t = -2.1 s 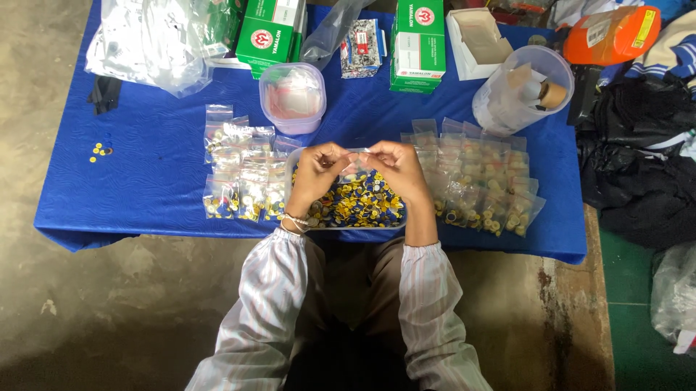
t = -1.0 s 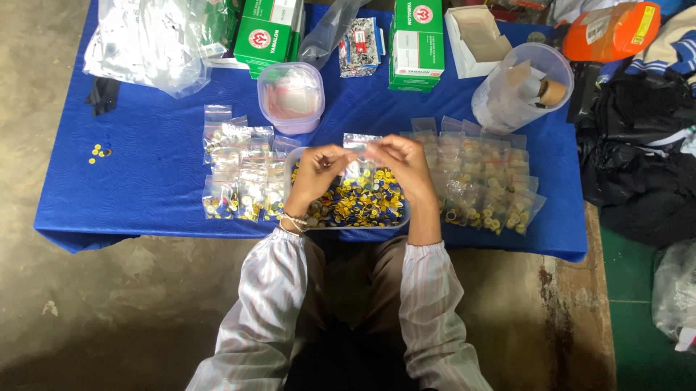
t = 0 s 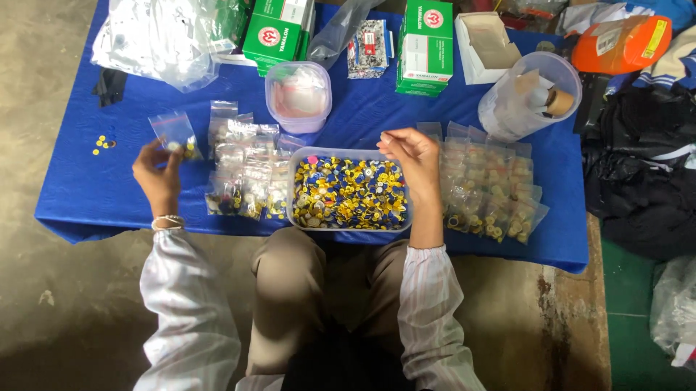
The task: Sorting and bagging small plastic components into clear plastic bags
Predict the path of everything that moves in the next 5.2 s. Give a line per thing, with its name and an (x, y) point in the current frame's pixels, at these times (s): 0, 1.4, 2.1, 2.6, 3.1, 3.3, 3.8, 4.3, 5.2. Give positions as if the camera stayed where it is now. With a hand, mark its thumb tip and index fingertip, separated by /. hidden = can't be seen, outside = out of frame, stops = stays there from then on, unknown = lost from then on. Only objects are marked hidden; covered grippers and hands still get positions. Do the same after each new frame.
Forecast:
small clear zip bag of plastic parts: (175, 136) (218, 148) stops
left hand: (180, 150)/(165, 138) (273, 98)/(269, 92) (298, 118)/(298, 101) (293, 76)/(288, 79) (376, 138)/(383, 142) (364, 144)/(375, 145) (358, 142)/(362, 139) (367, 149)/(367, 154) (363, 147)/(365, 145)
right hand: (383, 139)/(382, 133) (415, 121)/(416, 120) (414, 119)/(415, 118) (413, 119)/(413, 119) (393, 131)/(386, 131) (385, 137)/(380, 135) (381, 141)/(382, 137) (368, 160)/(370, 153) (363, 159)/(368, 150)

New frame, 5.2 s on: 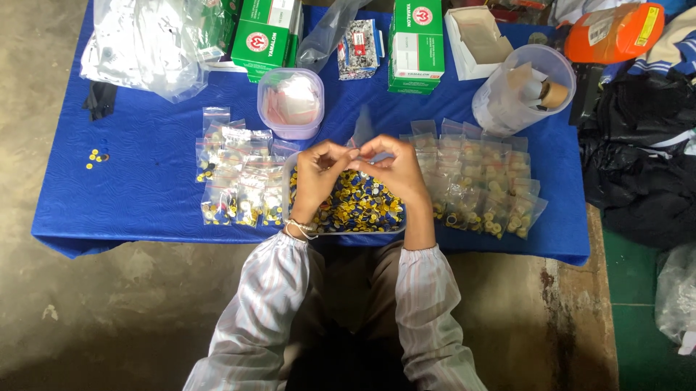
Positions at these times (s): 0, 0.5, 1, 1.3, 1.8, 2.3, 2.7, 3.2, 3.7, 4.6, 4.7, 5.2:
small clear zip bag with red seal line: (360, 136) (340, 146) (351, 153) (353, 156) (345, 151) (331, 147) (351, 150) (352, 147) (360, 145) (351, 157) (351, 157) (352, 163)
left hand: (353, 153)/(355, 151) (355, 152)/(355, 151) (349, 152)/(350, 153) (346, 156)/(344, 159) (340, 149)/(339, 154) (349, 155)/(343, 160) (353, 159)/(346, 148) (349, 160)/(348, 130) (347, 154)/(351, 155) (359, 165)/(355, 145) (359, 165)/(353, 147) (364, 162)/(356, 162)
right hand: (353, 165)/(358, 155) (357, 162)/(350, 159) (362, 156)/(353, 155) (362, 152)/(355, 156) (356, 147)/(351, 150) (351, 160)/(351, 153) (369, 153)/(363, 146) (371, 154)/(362, 148) (377, 149)/(370, 145) (365, 158)/(356, 150) (364, 157)/(356, 151) (353, 165)/(360, 154)

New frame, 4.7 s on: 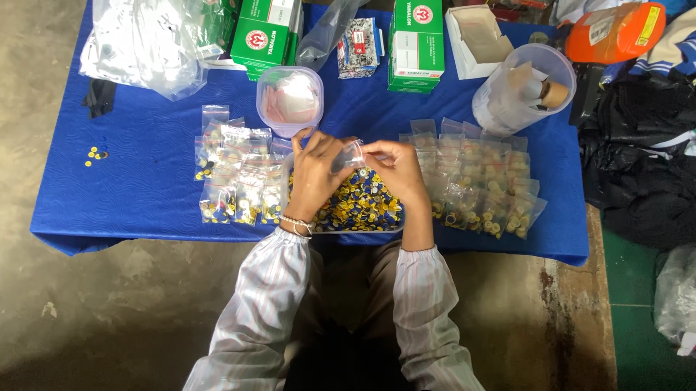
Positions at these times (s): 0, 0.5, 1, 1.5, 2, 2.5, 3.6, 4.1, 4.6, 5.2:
small clear zip bag with red seal line: (350, 155) (351, 162) (348, 152) (321, 136) (325, 139) (334, 155) (348, 166) stops
pinch of small yellow and blue plastic parts: hidden hidden hidden hidden hidden (351, 178) (369, 152) (369, 155) (366, 157) hidden
left hand: (358, 163)/(352, 145) (363, 160)/(355, 161) (354, 157)/(350, 152) (330, 142)/(323, 130) (334, 146)/(324, 129) (338, 169)/(337, 145) (349, 180)/(350, 158) stops
right hand: (363, 155)/(355, 149) (352, 164)/(359, 153) (361, 149)/(361, 145) (327, 201)/(325, 191) (320, 207)/(325, 201) (349, 187)/(349, 172) (363, 155)/(362, 140) (362, 158)/(358, 146) (364, 163)/(358, 147) (366, 157)/(358, 142)

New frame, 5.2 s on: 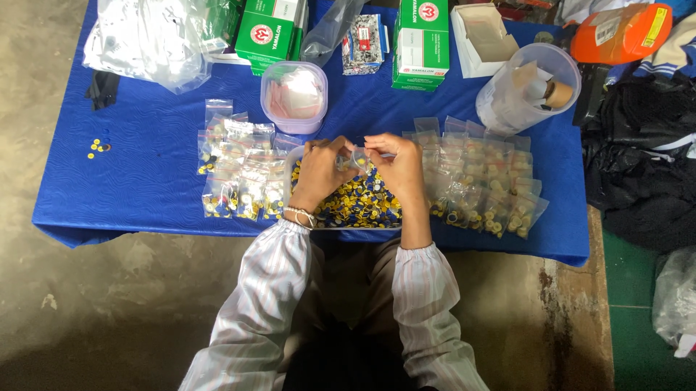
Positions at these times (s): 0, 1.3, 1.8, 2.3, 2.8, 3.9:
small clear zip bag with red seal line: (355, 160) (348, 145) (335, 132) (336, 134) (333, 150) (348, 153)
pinch of small yellow and blue plastic parts: hidden hidden hidden hidden (360, 183) (360, 142)
left hand: (354, 175)/(353, 152) (354, 154)/(353, 136) (336, 137)/(328, 109) (339, 141)/(329, 108) (340, 154)/(332, 129) (350, 163)/(347, 134)
right hand: (370, 153)/(363, 138) (376, 145)/(371, 137) (352, 195)/(350, 196) (337, 200)/(350, 203) (362, 185)/(360, 176) (360, 150)/(359, 137)

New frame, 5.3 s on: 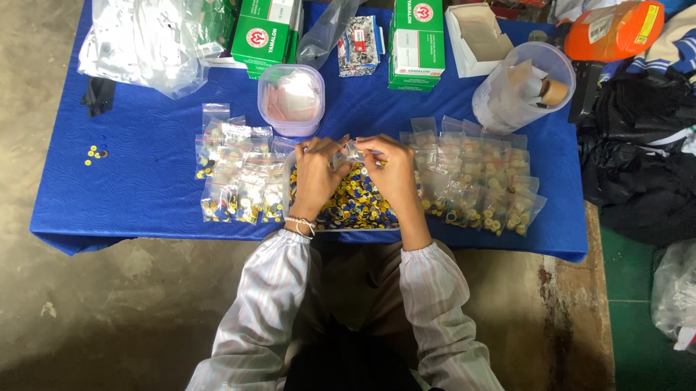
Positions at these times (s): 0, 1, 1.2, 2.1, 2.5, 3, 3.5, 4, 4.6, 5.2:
small clear zip bag with red seal line: (348, 154) (354, 156) (354, 156) (339, 150) (340, 149) (340, 153) (350, 167) stops
left hand: (351, 166)/(349, 140) (369, 175)/(356, 133) (364, 169)/(358, 139) (353, 160)/(340, 142) (352, 161)/(342, 136) (350, 166)/(342, 140) (360, 181)/(356, 159) (360, 183)/(357, 157) (362, 181)/(356, 157) (362, 177)/(355, 152)
right hand: (366, 153)/(353, 143) (367, 156)/(362, 147) (372, 158)/(361, 152) (341, 213)/(338, 202) (328, 212)/(335, 210) (369, 174)/(364, 169) (367, 170)/(364, 159) (368, 167)/(365, 155) (368, 162)/(363, 151) (363, 167)/(360, 164)

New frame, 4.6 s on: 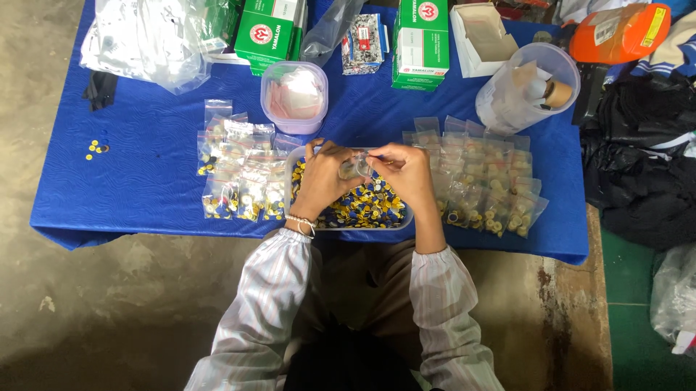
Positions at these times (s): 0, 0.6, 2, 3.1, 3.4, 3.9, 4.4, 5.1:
small clear zip bag with red seal line: (355, 166) (353, 163) (371, 154) (349, 151) (344, 149) (340, 145) (341, 145) (344, 151)
left hand: (364, 180)/(359, 156) (364, 177)/(358, 152) (349, 152)/(362, 148) (364, 162)/(346, 121) (355, 156)/(347, 137) (349, 157)/(339, 124) (349, 156)/(341, 124) (352, 161)/(346, 133)
right hand: (371, 162)/(367, 151) (366, 166)/(364, 163) (391, 151)/(387, 149) (372, 160)/(362, 147) (370, 159)/(359, 143) (315, 216)/(316, 216) (319, 217)/(328, 220) (370, 178)/(365, 175)

